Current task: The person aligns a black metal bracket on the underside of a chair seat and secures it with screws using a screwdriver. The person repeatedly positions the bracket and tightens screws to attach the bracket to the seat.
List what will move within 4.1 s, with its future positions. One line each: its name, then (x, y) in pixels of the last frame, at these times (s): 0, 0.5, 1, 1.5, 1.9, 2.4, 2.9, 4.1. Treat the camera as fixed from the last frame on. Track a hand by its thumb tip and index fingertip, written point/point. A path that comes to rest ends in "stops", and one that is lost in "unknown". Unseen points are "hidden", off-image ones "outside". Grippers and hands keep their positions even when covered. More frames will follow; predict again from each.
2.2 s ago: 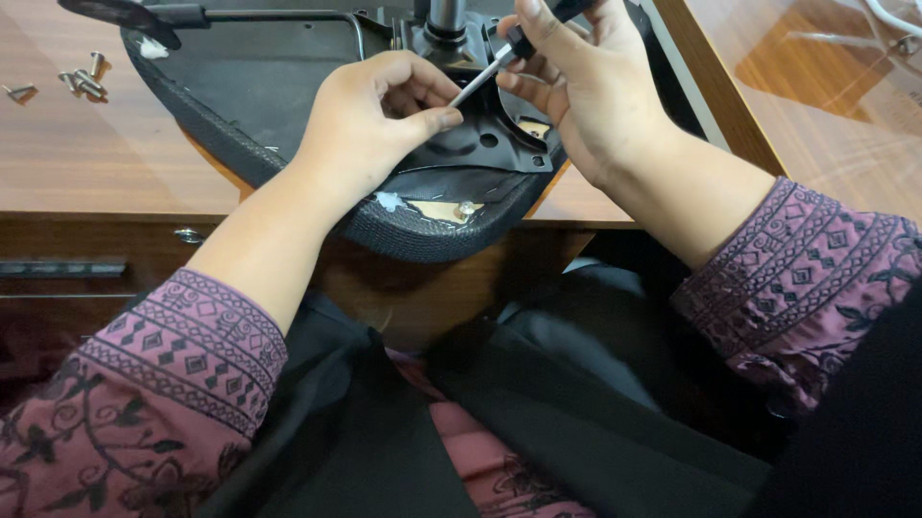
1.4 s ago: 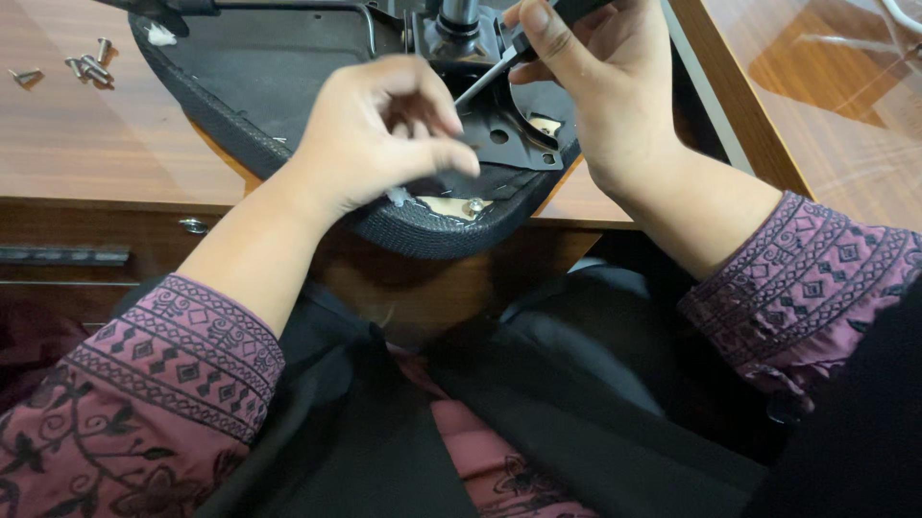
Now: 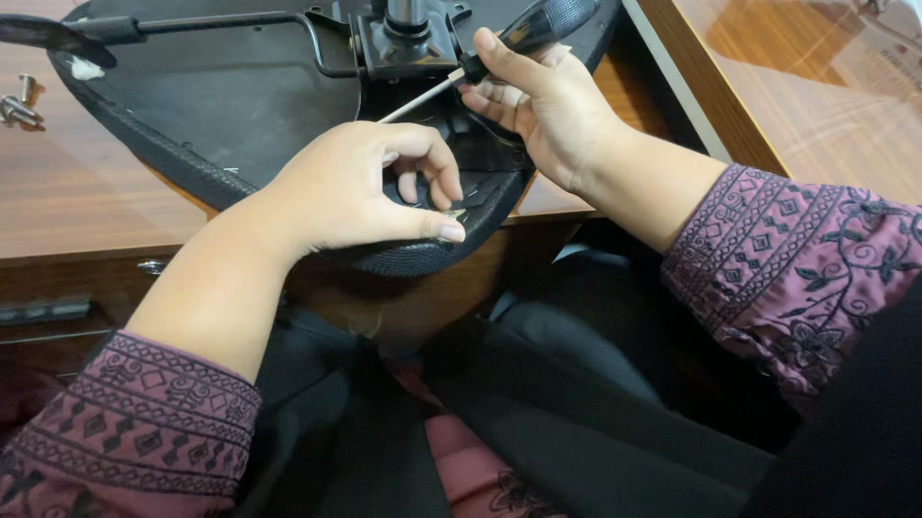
left hand: (448, 236)/(449, 202) (447, 236)/(461, 201) (437, 230)/(455, 200) (429, 230)/(458, 203) (445, 235)/(456, 200) (442, 237)/(459, 201) (448, 226)/(462, 201) (444, 237)/(467, 192)

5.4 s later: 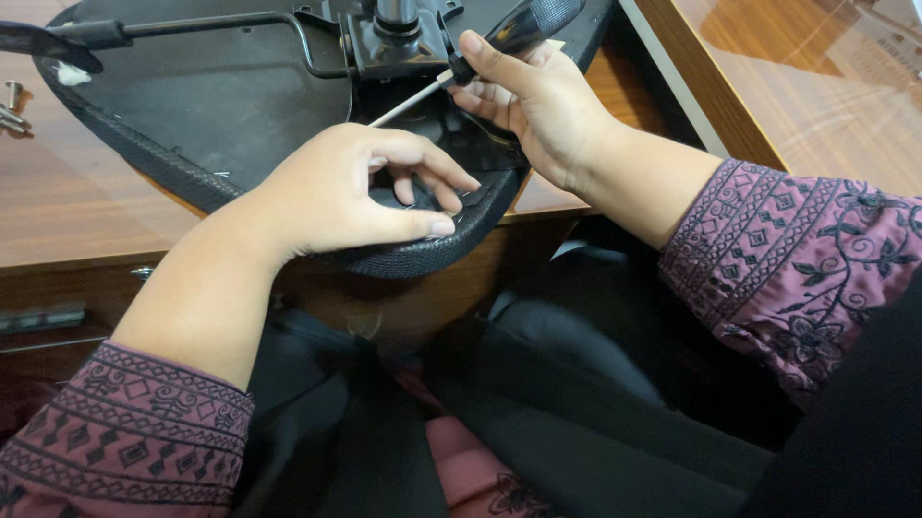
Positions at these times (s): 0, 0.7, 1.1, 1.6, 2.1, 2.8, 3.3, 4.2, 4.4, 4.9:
black-handled screwdriver: (464, 68) (458, 68) (454, 67) (458, 70) (465, 77) (501, 43) (474, 54) (438, 67) (434, 70) (426, 67)
left hand: (436, 226)/(462, 190) (348, 123)/(330, 138) (348, 125)/(326, 144) (370, 146)/(331, 149) (374, 156)/(335, 157) (437, 185)/(442, 185) (446, 208)/(443, 190) (443, 213)/(436, 204) (459, 184)/(439, 149) (433, 84)/(401, 62)
right hand: (472, 46)/(464, 51) (465, 44)/(457, 49) (464, 42)/(454, 54) (466, 44)/(452, 56) (468, 46)/(468, 61) outside outside/(457, 6) (441, 29)/(410, 20) (425, 38)/(404, 26) (408, 54)/(409, 32)

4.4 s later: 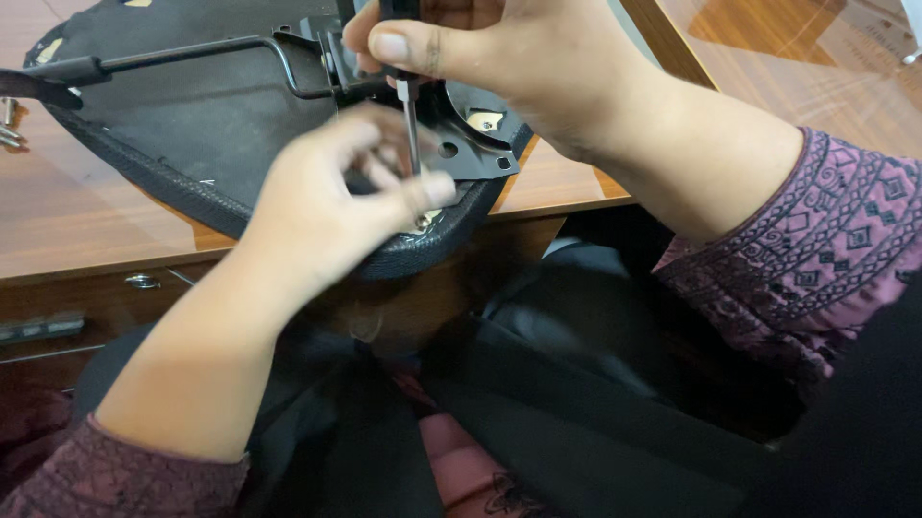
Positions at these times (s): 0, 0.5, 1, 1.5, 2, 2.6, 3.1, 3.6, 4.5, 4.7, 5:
black-handled screwdriver: (403, 81) (397, 77) (372, 70) (376, 90) (382, 94) (369, 84) (376, 82) (371, 87) stops
left hand: (439, 192)/(419, 158) (405, 93)/(372, 72) (372, 79)/(334, 39) (349, 25)/outside (348, 14)/(346, 13) (340, 13)/(341, 8) (341, 11)/(342, 5) (342, 11)/outside (353, 2)/outside (359, 13)/outside (365, 14)/outside
right hand: (391, 48)/(370, 36) (376, 64)/(377, 42) (390, 44)/(401, 56) (384, 60)/(386, 56) (371, 67)/(381, 59) (372, 58)/(393, 84) (373, 68)/(387, 87) (354, 54)/(380, 67) (367, 73)/(375, 68) (372, 65)/(407, 84) (357, 71)/(378, 79)

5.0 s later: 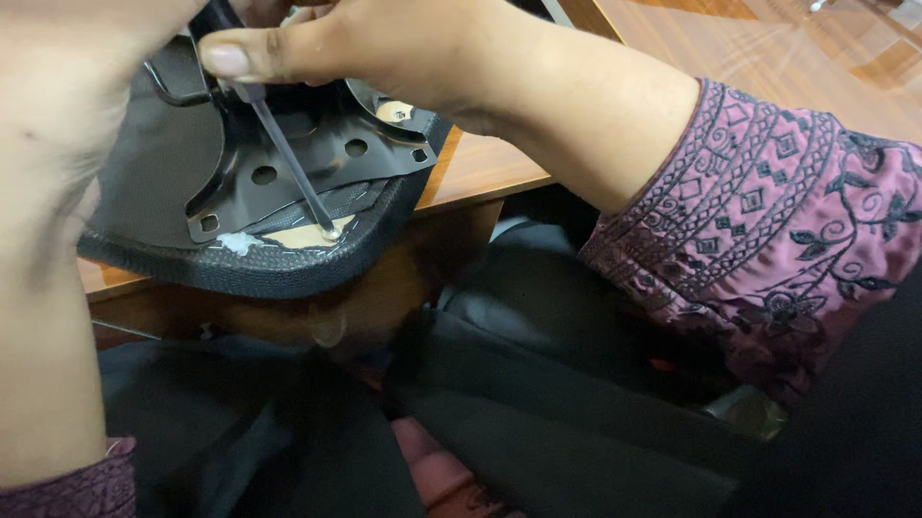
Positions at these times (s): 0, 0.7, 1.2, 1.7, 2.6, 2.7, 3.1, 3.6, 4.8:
black-handled screwdriver: (244, 81) (243, 91) (240, 65) (177, 55) (190, 58) (193, 59) (183, 54) (179, 52) (187, 54)
silver screw: (330, 232) (330, 232) (330, 232) (331, 226) (339, 233) (343, 234) (338, 230) hidden (350, 231)
left hand: outside (233, 9)/outside outside outside (193, 23)/outside (190, 28)/outside (180, 14)/outside (171, 17)/outside (190, 11)/outside
right hand: (218, 63)/(256, 71) (233, 83)/(257, 73) (259, 124)/(255, 45) (336, 232)/(330, 220) (352, 248)/(345, 235) (364, 247)/(344, 237) (347, 252)/(341, 219) (339, 251)/(356, 217) (363, 245)/(350, 226)

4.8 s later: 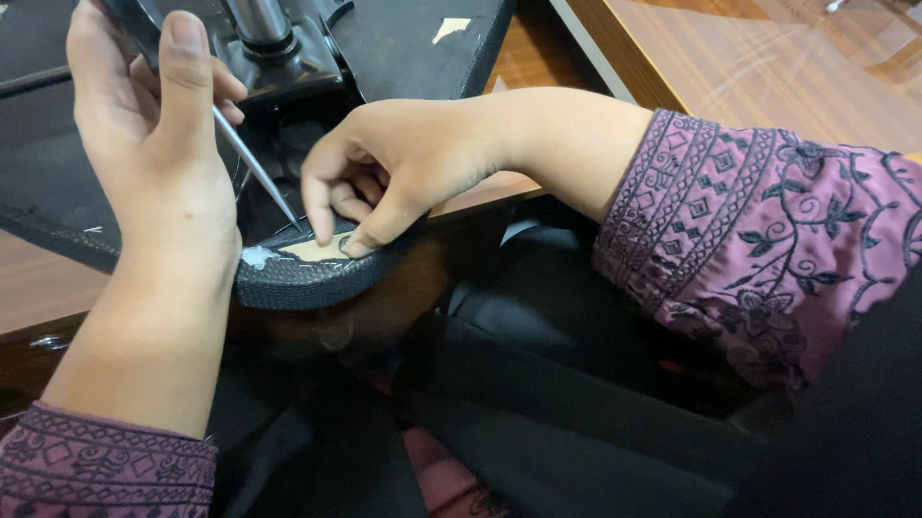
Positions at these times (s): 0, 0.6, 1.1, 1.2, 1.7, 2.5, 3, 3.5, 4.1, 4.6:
black-handled screwdriver: (190, 81) (187, 78) (190, 78) (190, 77) (187, 91) (222, 86) (197, 77) (221, 85) (230, 101) (234, 226)
silver screw: (346, 243) (348, 240) (349, 244) (349, 242) (329, 248) (319, 257) (322, 258) (324, 260) (323, 263) (317, 271)
left hand: (191, 42)/(173, 1) (191, 46)/(166, 1) (191, 48)/outside (188, 52)/outside (174, 45)/(171, 25) (236, 58)/(242, 61) (171, 37)/(210, 42) (207, 49)/(246, 69) (240, 60)/(254, 70) (271, 205)/(222, 214)
right hand: (361, 256)/(348, 237) (360, 257)/(353, 244) (361, 252)/(346, 234) (366, 252)/(352, 239) (350, 266)/(336, 248) (340, 268)/(349, 251) (344, 271)/(356, 245) (354, 269)/(344, 243) (349, 270)/(344, 249) (348, 271)/(341, 256)

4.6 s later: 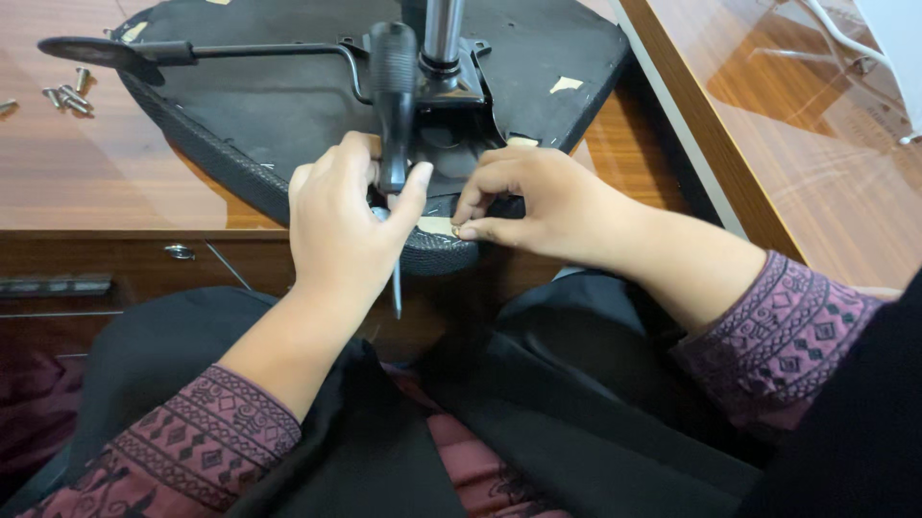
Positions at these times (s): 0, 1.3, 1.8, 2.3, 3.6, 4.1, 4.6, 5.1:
left hand: (427, 169)/(387, 164) (432, 183)/(395, 178) stops
right hand: (468, 238)/(464, 225) (467, 237)/(471, 225) (466, 235)/(465, 225) (466, 229)/(459, 225) (468, 233)/(480, 224) (466, 230)/(479, 219) (465, 230)/(482, 233) (469, 229)/(466, 221)

